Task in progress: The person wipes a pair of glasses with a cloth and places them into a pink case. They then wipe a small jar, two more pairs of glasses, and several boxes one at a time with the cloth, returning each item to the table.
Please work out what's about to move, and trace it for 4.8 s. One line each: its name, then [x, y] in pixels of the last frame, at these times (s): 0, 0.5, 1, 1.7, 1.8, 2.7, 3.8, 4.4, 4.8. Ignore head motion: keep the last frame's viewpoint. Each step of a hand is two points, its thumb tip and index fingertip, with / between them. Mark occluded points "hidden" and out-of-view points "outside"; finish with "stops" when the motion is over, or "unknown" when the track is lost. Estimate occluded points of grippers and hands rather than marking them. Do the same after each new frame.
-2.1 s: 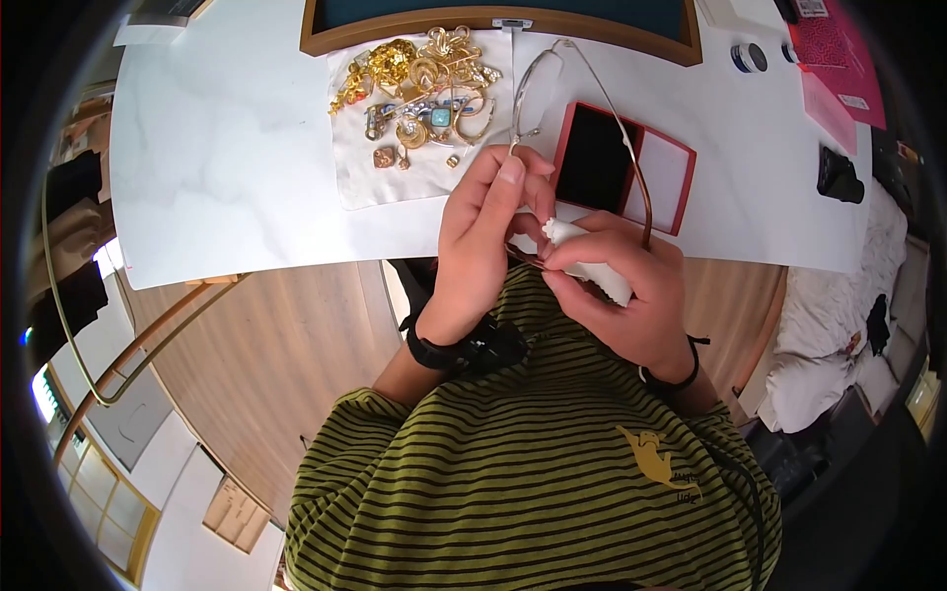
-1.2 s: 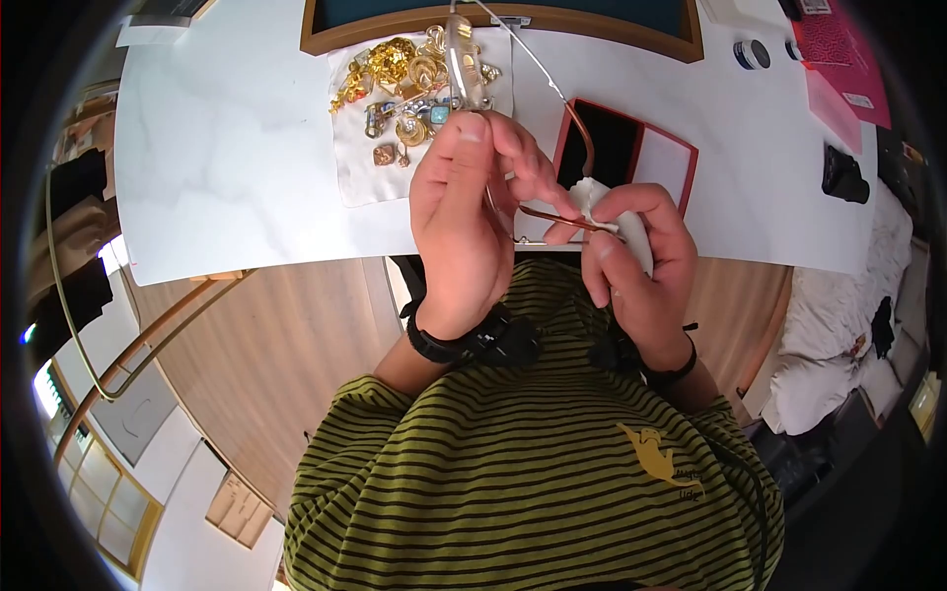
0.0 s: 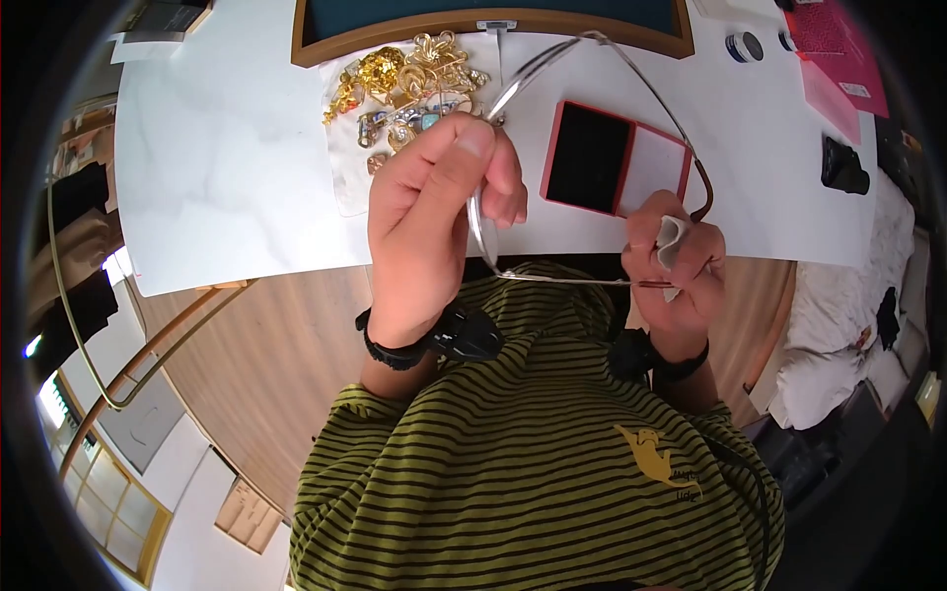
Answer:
folding metal-framed glasses: [496, 133] [519, 161] [552, 184] [592, 199] [592, 198] [582, 191] [614, 223] [624, 235] [607, 242]
small white cleaning cloth: [672, 244] [704, 209] [630, 146] [658, 206] [706, 215] [632, 167] [599, 193] [621, 195] [630, 219]
left hand: [470, 131]/[506, 188] [496, 160]/[492, 195] [531, 174]/[523, 218] [560, 179]/[567, 245] [567, 180]/[568, 246] [561, 180]/[554, 245] [588, 210]/[584, 275] [590, 220]/[588, 287] [584, 218]/[578, 287]
right hand: [677, 270]/[681, 281] [715, 197]/[701, 150] [639, 170]/[640, 117] [634, 203]/[631, 189] [683, 200]/[663, 194] [662, 168]/[636, 134] [622, 175]/[623, 143] [641, 185]/[644, 141] [645, 190]/[630, 154]

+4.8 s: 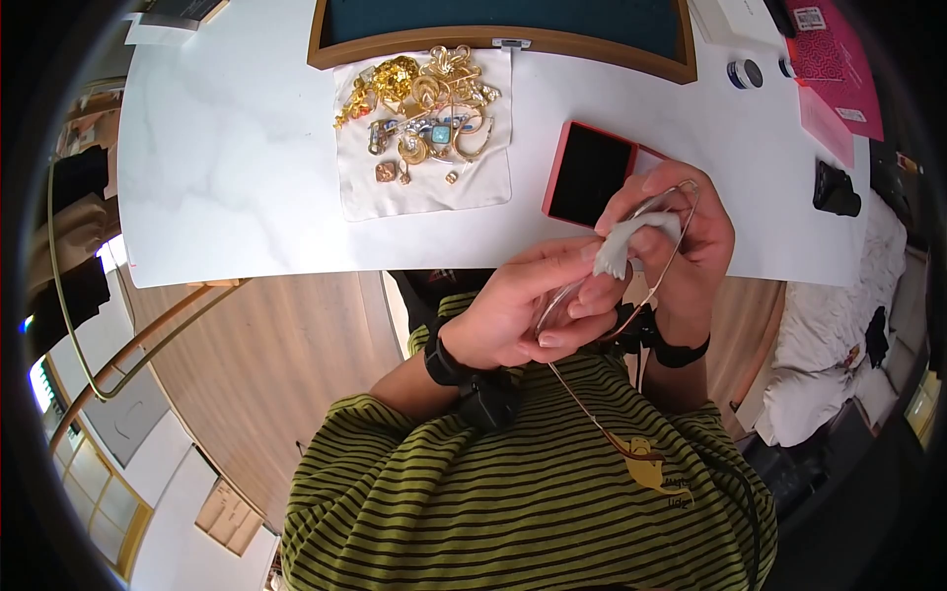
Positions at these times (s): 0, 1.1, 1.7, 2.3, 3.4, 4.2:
folding metal-framed glasses: [607, 259] [609, 248] [609, 246] [614, 252] [649, 308] [621, 280]
small white cleaning cloth: [629, 238] [635, 177] [610, 198] [652, 177] [700, 251] [684, 276]
left hand: [586, 235]/[577, 300] [586, 236]/[573, 293] [582, 230]/[571, 289] [593, 243]/[574, 300] [638, 340]/[645, 340] [649, 346]/[637, 306]
right hand: [644, 212]/[631, 177] [645, 195]/[631, 168] [642, 181]/[618, 157] [674, 197]/[656, 169] [694, 326]/[650, 263] [643, 347]/[650, 288]

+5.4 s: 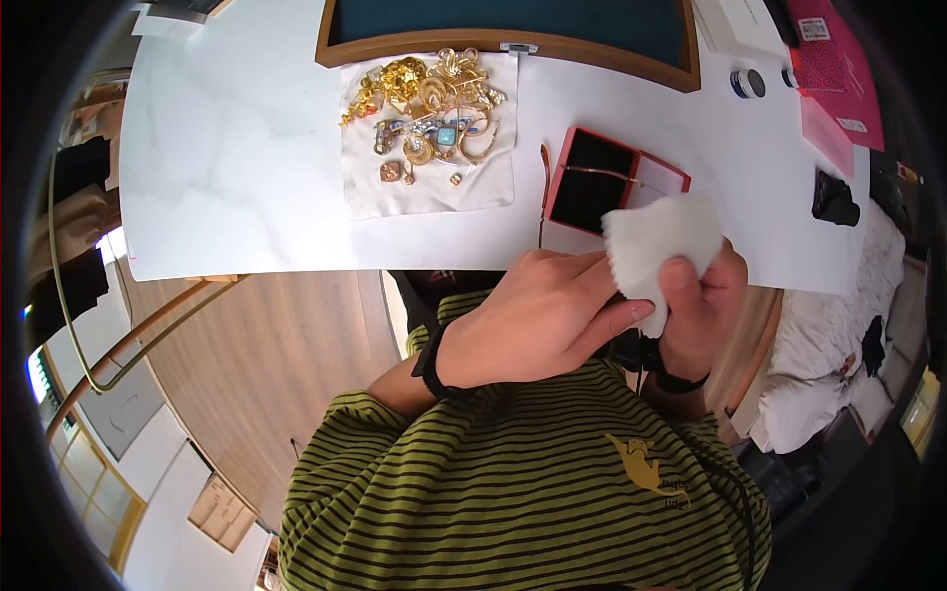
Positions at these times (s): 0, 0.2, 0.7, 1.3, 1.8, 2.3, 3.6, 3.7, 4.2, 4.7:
folding metal-framed glasses: [607, 259] [641, 286] [643, 293] [604, 229] [584, 206] [564, 195] [563, 221] [565, 224] [571, 232] [586, 233]
small white cleaning cloth: [661, 248] [690, 243] [699, 241] [691, 249] [612, 275] [611, 257] [595, 302] [596, 305] [673, 273] [669, 256]
left hand: [625, 313]/[627, 282] [633, 321]/[631, 298] [628, 325]/[632, 296] [610, 269]/[605, 269] [610, 224]/[636, 225] [585, 211]/[622, 234] [576, 246]/[607, 277] [581, 246]/[614, 281] [591, 251]/[623, 286] [603, 254]/[624, 281]
right hand: [658, 261]/[647, 255] [705, 267]/[662, 261] [717, 250]/[662, 246] [684, 248]/[698, 228] [574, 278]/[601, 231] [583, 269]/[592, 246] [576, 306]/[566, 252] [571, 311]/[569, 256] [642, 256]/[622, 249] [625, 252]/[629, 226]

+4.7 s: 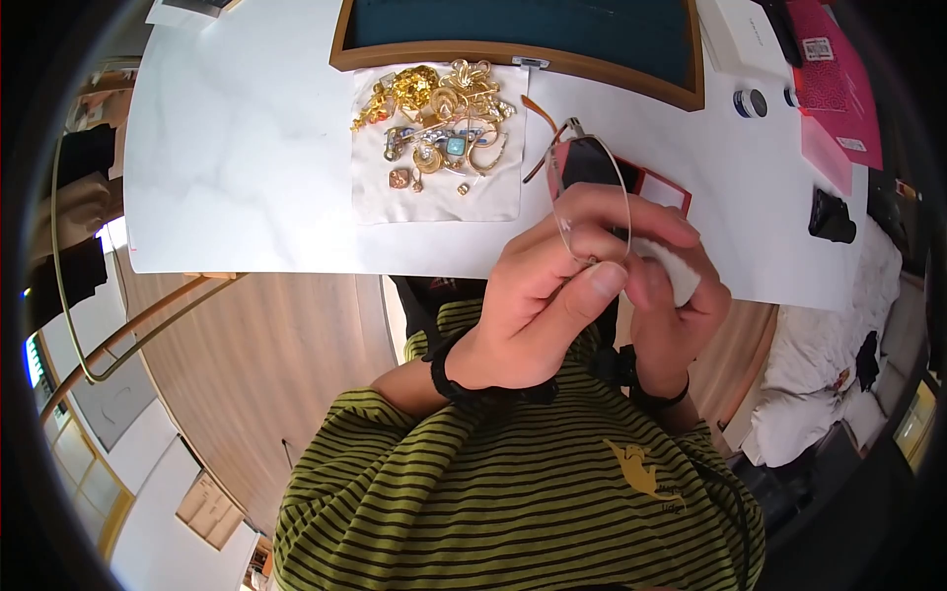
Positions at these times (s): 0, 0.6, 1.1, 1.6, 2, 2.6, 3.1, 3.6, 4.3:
folding metal-framed glasses: [593, 248] [569, 231] [574, 257] [582, 257] [558, 241] [627, 294] [623, 277] [624, 235] [618, 241]
small white cleaning cloth: [669, 272] [634, 262] [637, 270] [646, 272] [635, 266] [670, 266] [694, 266] [716, 252] [710, 253]
left hand: [609, 269]/[627, 295] [580, 246]/[592, 292] [599, 274]/[611, 291] [602, 277]/[597, 304] [586, 259]/[595, 273] [641, 341]/[627, 324] [581, 348]/[635, 272] [534, 186]/[555, 151] [588, 254]/[606, 208]
right hand: [627, 266]/[631, 242] [608, 285]/[592, 261] [603, 308]/[584, 283] [613, 318]/[595, 275] [582, 301]/[583, 253] [588, 276]/[569, 244] [680, 243]/[668, 230] [722, 222]/[713, 215] [721, 218]/[714, 208]

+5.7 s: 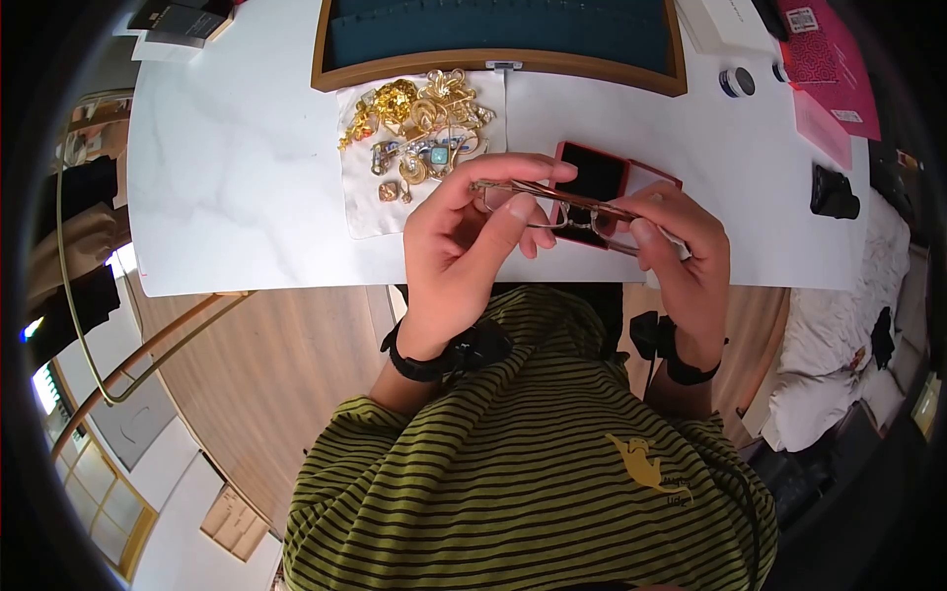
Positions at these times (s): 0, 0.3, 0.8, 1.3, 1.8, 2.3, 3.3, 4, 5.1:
folding metal-framed glasses: [579, 219] [594, 209] [591, 201] [571, 251] [593, 237] [579, 214] [597, 243] [559, 244] [605, 225]
small white cleaning cloth: [661, 259] [669, 246] [681, 256] [686, 239] [673, 241] [708, 252] [721, 260] [697, 268] [721, 262]
left hand: [519, 200]/[536, 159] [528, 196]/[527, 157] [478, 163]/[480, 160] [531, 200]/[531, 183] [570, 207]/[584, 181] [477, 161]/[493, 146] [527, 201]/[504, 226] [331, 173]/[418, 235] [566, 229]/[576, 179]
right hand: [631, 228]/[616, 208] [671, 193]/[648, 180] [704, 196]/[693, 183] [653, 200]/[657, 193] [623, 215]/[627, 203] [690, 212]/[684, 211] [700, 235]/[700, 216] [649, 252]/[655, 236] [734, 223]/[720, 197]

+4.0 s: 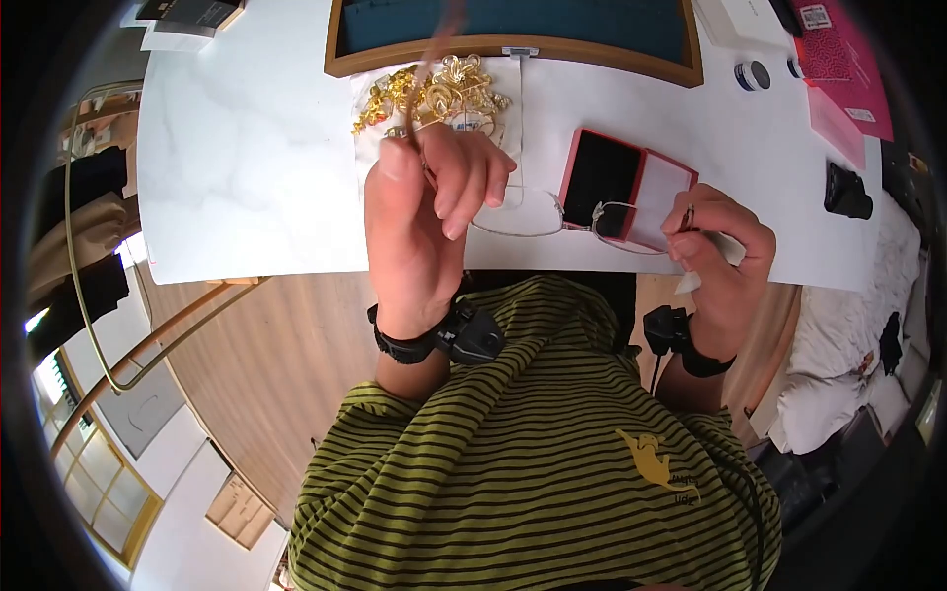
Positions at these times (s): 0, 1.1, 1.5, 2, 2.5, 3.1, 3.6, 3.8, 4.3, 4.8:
folding metal-framed glasses: [577, 226] [622, 211] [621, 210] [589, 219] [570, 204] [598, 235] [590, 234] [602, 245] [604, 173] [618, 170]
small white cleaning cloth: [715, 257] [738, 252] [730, 255] [709, 246] [673, 260] [672, 250] [630, 277] [631, 280] [644, 208] [710, 220]
left hand: [345, 149]/[432, 215] [583, 213]/[594, 163] [531, 208]/[519, 98] [563, 194]/[570, 133] [447, 179]/[481, 139] [557, 235]/[560, 158] [602, 248]/[593, 195] [607, 259]/[599, 205] [585, 235]/[574, 167] [587, 239]/[593, 179]
right hand: [667, 240]/[672, 224] [752, 212]/[738, 186] [746, 206]/[729, 188] [654, 226]/[655, 209] [634, 221]/[615, 193] [638, 211]/[628, 183] [573, 274]/[593, 200] [579, 280]/[597, 214] [602, 193]/[629, 175] [663, 194]/[686, 193]

